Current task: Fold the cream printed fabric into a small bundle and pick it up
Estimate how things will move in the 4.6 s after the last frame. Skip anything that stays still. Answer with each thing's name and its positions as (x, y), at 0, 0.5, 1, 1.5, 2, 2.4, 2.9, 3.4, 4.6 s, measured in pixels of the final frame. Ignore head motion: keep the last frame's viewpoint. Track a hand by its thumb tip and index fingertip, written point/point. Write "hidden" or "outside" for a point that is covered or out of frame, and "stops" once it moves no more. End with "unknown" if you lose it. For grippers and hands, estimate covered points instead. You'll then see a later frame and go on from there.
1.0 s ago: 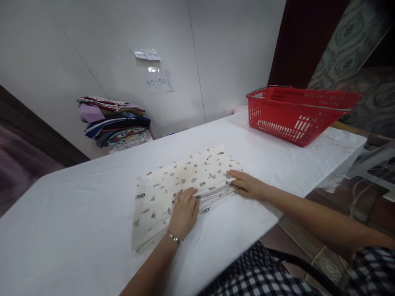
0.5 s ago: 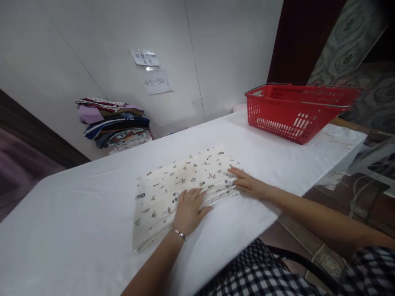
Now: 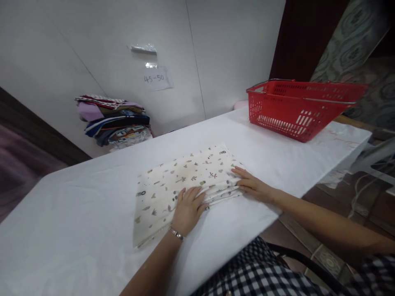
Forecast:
cream printed fabric: (185, 186) (185, 185) (185, 190) (186, 190) (185, 191) (185, 193) (187, 196) (189, 197) (192, 197)
left hand: (205, 204)/(207, 196) (203, 203)/(203, 205) (204, 209)/(205, 212) (207, 212)/(204, 211) (207, 212)/(207, 214) (201, 215)/(206, 210) (194, 220)/(204, 214) (194, 236)/(209, 221) (142, 231)/(139, 239)
right hand: (241, 189)/(236, 189) (241, 188)/(237, 189) (244, 194)/(239, 196) (241, 196)/(239, 196) (245, 196)/(240, 196) (248, 195)/(239, 195) (253, 187)/(246, 189) (221, 203)/(213, 189) (227, 192)/(224, 178)

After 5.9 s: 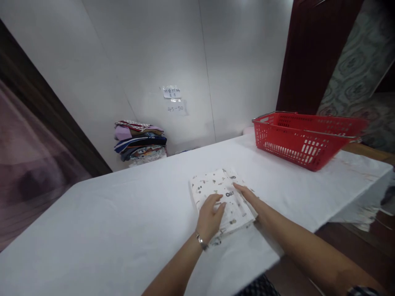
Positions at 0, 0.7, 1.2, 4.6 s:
cream printed fabric: (222, 201) (230, 199) (229, 196) (222, 203)
left hand: (224, 203)/(223, 196) (222, 212)/(218, 200) (238, 229)/(236, 214) (216, 205)/(216, 195)
right hand: (232, 185)/(225, 190) (245, 187)/(244, 174) (238, 186)/(235, 179) unknown

